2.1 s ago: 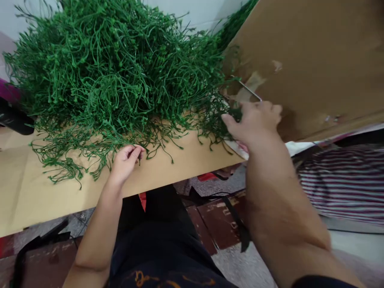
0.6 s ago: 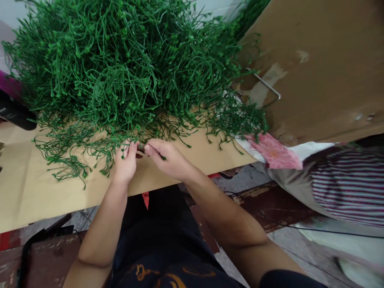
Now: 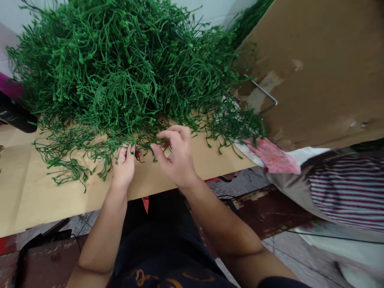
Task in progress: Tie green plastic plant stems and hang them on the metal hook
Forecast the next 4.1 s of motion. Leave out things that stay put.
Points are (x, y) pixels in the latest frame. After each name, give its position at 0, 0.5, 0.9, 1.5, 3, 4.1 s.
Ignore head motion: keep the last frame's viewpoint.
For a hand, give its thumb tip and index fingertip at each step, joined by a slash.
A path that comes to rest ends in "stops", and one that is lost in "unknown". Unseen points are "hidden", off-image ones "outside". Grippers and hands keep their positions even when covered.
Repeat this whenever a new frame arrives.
green plastic sprig: (134, 150) (140, 150) (141, 150) (143, 159) (143, 150) (138, 160)
left hand: (134, 142)/(135, 151) (136, 143)/(137, 152) (138, 144)/(138, 149) (140, 146)/(137, 159) (149, 148)/(148, 158) (134, 148)/(131, 153)
right hand: (155, 147)/(156, 142) (145, 154)/(142, 147) (141, 155)/(140, 153) (145, 149)/(149, 163) (146, 146)/(147, 154) (141, 163)/(145, 174)

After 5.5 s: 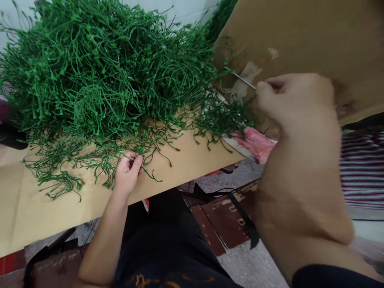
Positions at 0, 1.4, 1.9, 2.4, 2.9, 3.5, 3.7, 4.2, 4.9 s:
green plastic sprig: (138, 162) (135, 164) (130, 159) (130, 158) (131, 160) (134, 161) (134, 155) (128, 145) (130, 142)
left hand: (145, 156)/(136, 161) (135, 154)/(131, 159) (129, 154)/(122, 152) (126, 153)/(119, 154) (126, 155)/(121, 155) (133, 155)/(125, 155) (128, 149)/(123, 150) (124, 136)/(122, 140) (128, 136)/(127, 140)

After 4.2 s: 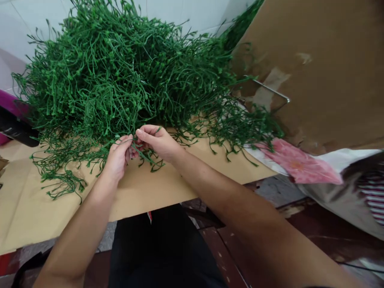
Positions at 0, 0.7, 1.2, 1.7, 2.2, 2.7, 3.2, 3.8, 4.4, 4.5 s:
green plastic sprig: (137, 146) (139, 142) (139, 140) (141, 139) (143, 143) (144, 147) (144, 149) (137, 153) (140, 148) (139, 148)
left hand: (133, 136)/(131, 140) (137, 136)/(136, 141) (140, 139)/(138, 145) (139, 140)/(137, 140) (138, 137)/(133, 143) (133, 134)/(134, 141) (144, 141)/(139, 146) (138, 138)/(137, 144) (136, 136)/(133, 140) (135, 136)/(132, 140)
right hand: (136, 131)/(141, 141) (137, 151)/(142, 135) (138, 144)/(143, 143) (144, 138)/(143, 138) (143, 132)/(145, 139) (151, 120)/(155, 135) (143, 133)/(153, 144) (149, 124)/(157, 138) (136, 146)/(142, 152) (138, 143)/(141, 151)

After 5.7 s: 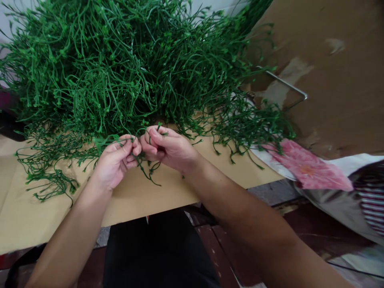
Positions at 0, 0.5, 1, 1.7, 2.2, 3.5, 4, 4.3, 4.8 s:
green plastic sprig: (140, 149) (125, 153) (135, 151) (145, 149) (151, 146) (155, 137) (185, 116) (252, 78) hidden
left hand: (138, 141)/(134, 145) (135, 138)/(129, 141) (139, 139)/(137, 149) (147, 150)/(139, 157) (151, 150)/(147, 159) (157, 146)/(152, 152) (144, 144)/(148, 146) (139, 143)/(148, 146) (133, 137)/(141, 142)
right hand: (147, 130)/(156, 146) (145, 131)/(154, 139) (139, 133)/(143, 141) (135, 169)/(133, 148) (154, 118)/(157, 139) (155, 118)/(150, 134) (175, 98)/(174, 118) (235, 94)/(254, 85) (132, 159)/(133, 159)

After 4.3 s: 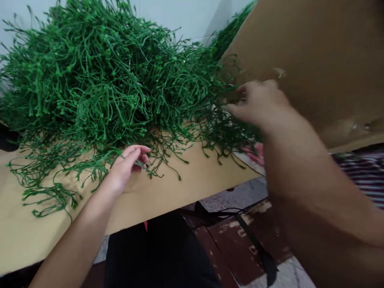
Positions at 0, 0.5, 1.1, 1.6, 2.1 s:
green plastic sprig: hidden hidden (142, 127) (139, 128) (126, 138)
left hand: (140, 149)/(148, 152) (134, 144)/(141, 148) (123, 153)/(120, 145) (107, 135)/(111, 142) (111, 140)/(111, 142)
right hand: (218, 107)/(232, 100) (134, 164)/(135, 164) (147, 117)/(153, 137) (150, 115)/(156, 119) (156, 126)/(147, 118)

